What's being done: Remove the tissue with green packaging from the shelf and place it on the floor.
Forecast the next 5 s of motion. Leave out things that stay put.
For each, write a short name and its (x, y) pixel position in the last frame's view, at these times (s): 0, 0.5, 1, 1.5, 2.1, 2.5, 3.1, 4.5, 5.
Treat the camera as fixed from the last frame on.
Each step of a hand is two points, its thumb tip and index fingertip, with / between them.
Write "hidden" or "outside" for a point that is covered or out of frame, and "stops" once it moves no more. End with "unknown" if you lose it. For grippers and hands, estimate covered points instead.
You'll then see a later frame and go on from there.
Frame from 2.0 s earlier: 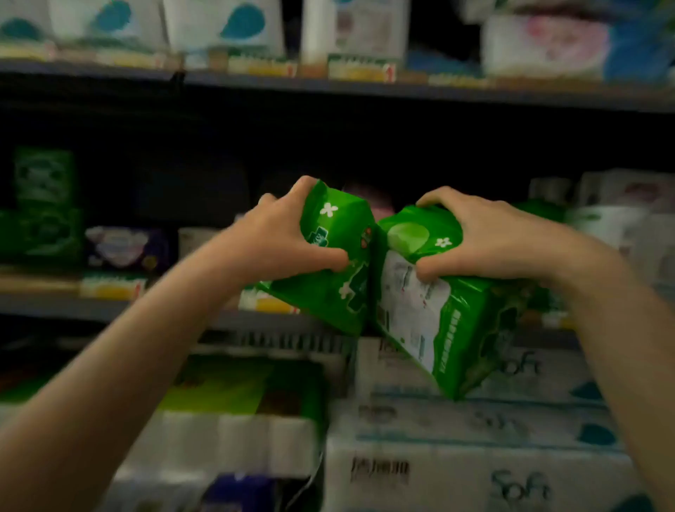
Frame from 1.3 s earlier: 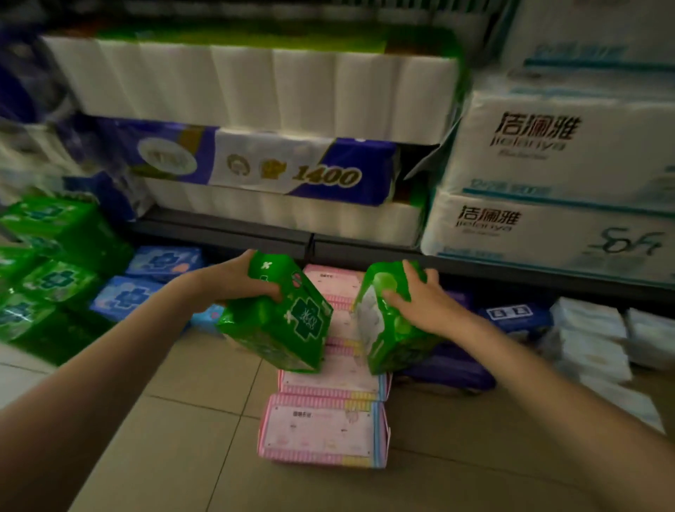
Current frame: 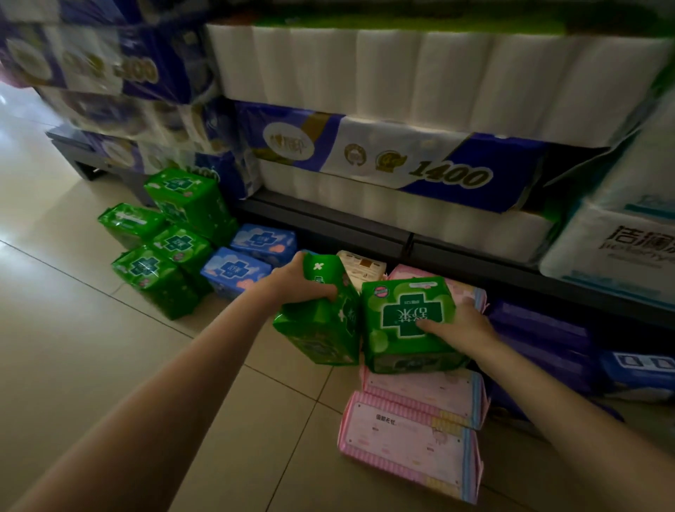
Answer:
green tissue pack with white flowers: (322, 311) (293, 307) (204, 296) (106, 228) (59, 251) (65, 251) (21, 258) (29, 249) (68, 225)
green tissue pack with dots: (409, 323) (354, 271) (295, 261) (263, 229) (150, 219) (159, 224) (159, 224) (153, 228) (188, 198)
green tissue pack with dots: (190, 203) (190, 203) (190, 203) (190, 203) (190, 203) (187, 191) (38, 121) (125, 261) (125, 261)
left hand: (337, 295)/(308, 259) (294, 282)/(275, 266) (198, 270)/(171, 248) (91, 217)/(46, 215) (75, 249)/(17, 255) (88, 254)/(28, 258) (50, 257)/outside (67, 249)/(6, 254) (111, 234)/(55, 230)
right hand: (411, 321)/(440, 307) (359, 273)/(376, 235) (280, 260)/(276, 212) (242, 225)/(237, 185) (137, 193)/(154, 184) (181, 197)/(183, 193) (54, 131)/(48, 105) (135, 232)/(121, 191) (169, 191)/(168, 175)

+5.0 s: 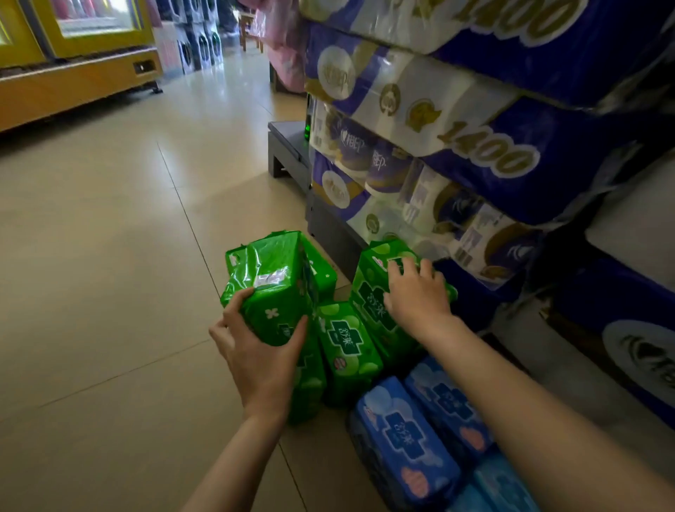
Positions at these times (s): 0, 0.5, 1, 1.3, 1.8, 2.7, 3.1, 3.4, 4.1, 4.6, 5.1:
green tissue pack with white flowers: (269, 287) (370, 321) (366, 333) (359, 324) (277, 345) (225, 338) (180, 274) (167, 303) (208, 287) (257, 281) (268, 288)
green tissue pack with white flowers: (254, 278) (254, 278) (254, 278) (254, 278) (254, 278) (254, 278) (254, 278) (254, 278) (252, 281) (290, 265) (294, 262)
green tissue pack with white stripe: (319, 272) (319, 272) (319, 272) (319, 272) (319, 272) (319, 272) (319, 272) (319, 272) (319, 272) (329, 255) hidden
left hand: (306, 322)/(253, 288) (385, 376)/(365, 325) (294, 375)/(279, 337) (322, 390)/(301, 350) (267, 349)/(246, 314) (211, 331)/(241, 303) (162, 274)/(194, 269) (156, 311)/(171, 308) (217, 301)/(195, 280) (259, 313)/(246, 286) (342, 239)/(349, 207)
right hand: (388, 285)/(394, 260) (444, 311)/(440, 302) (361, 365)/(386, 317) (338, 343)/(383, 304) (329, 345)/(329, 284) (250, 293)/(256, 254) (205, 279)/(243, 270) (180, 317)/(205, 281) (267, 298)/(266, 272) (307, 293)/(295, 271) (440, 328)/(410, 285)

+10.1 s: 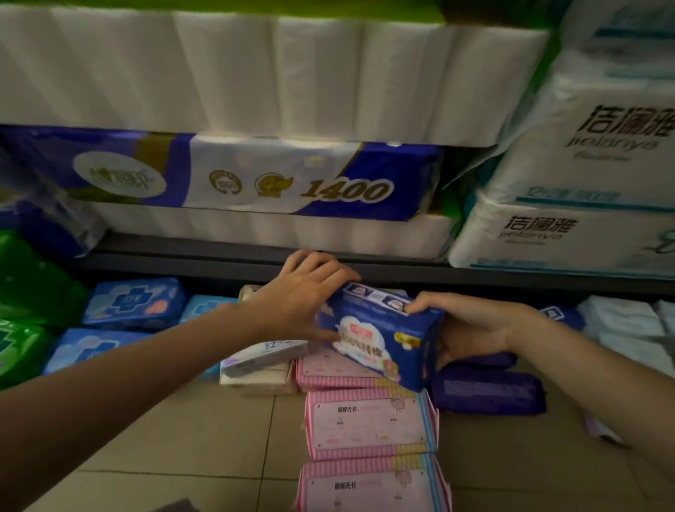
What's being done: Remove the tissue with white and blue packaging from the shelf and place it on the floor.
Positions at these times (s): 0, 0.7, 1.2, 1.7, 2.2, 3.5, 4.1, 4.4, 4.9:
white pure cotton tissue pack: (264, 357) (264, 357) (264, 357) (264, 357) (264, 357) outside outside outside outside
dark blue tissue pack with white cloud: (380, 336) (462, 347) (591, 317) (582, 365) (544, 349) (570, 356) stops
small white tissue pack: (638, 354) (638, 354) (638, 354) (638, 354) (638, 354) hidden outside (649, 363) (652, 365)
left hand: (346, 340)/(362, 277) (420, 360)/(428, 328) (512, 360)/(507, 319) (440, 396)/(439, 358) (379, 341)/(395, 301) (626, 413)/(617, 344) outside outside (667, 401)/(668, 361)
right hand: (402, 318)/(382, 328) (474, 308)/(473, 265) (603, 341)/(605, 296) (586, 371)/(579, 333) (549, 362)/(539, 322) outside outside outside outside

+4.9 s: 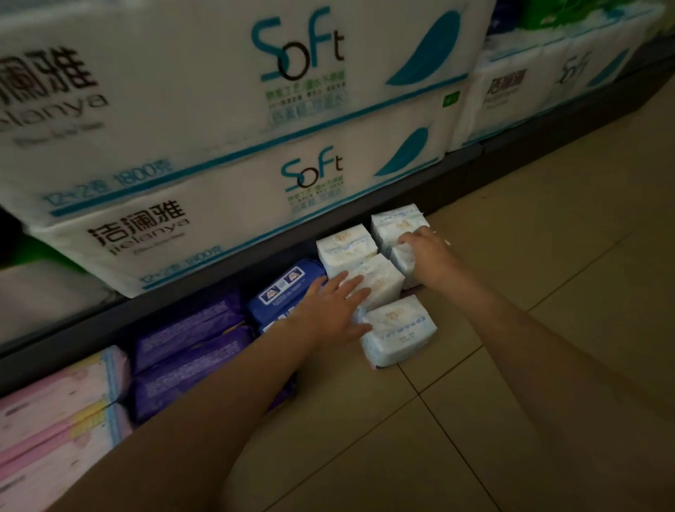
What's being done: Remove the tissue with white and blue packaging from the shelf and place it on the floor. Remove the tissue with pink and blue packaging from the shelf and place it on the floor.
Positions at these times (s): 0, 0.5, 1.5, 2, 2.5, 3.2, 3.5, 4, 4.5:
dark blue tissue pack with white cloud: hidden hidden hidden hidden hidden hidden (170, 312) (155, 395) (159, 404)
left hand: (373, 319)/(371, 277) outside unknown
right hand: (414, 263)/(399, 235) outside unknown

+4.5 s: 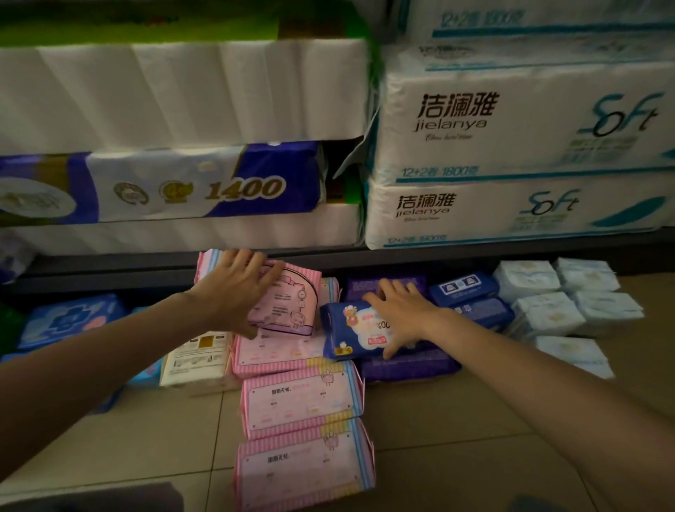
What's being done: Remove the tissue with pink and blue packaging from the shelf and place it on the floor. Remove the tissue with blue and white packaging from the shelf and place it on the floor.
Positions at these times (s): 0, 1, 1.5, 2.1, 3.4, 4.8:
pink and blue striped tissue pack: (262, 293) (318, 292) (363, 289) (367, 300) (283, 297) hidden
dark blue tissue pack with white cloud: (364, 329) (436, 358) (518, 372) (479, 347) hidden hidden
left hand: (266, 329)/(286, 255) (324, 327)/(346, 254) (372, 324)/(386, 249) (374, 319)/(356, 246) (193, 282)/(202, 280) outside
right hand: (382, 353)/(363, 292) (447, 352)/(402, 321) (511, 379)/(496, 341) (476, 340)/(460, 305) (290, 278)/(269, 262) outside

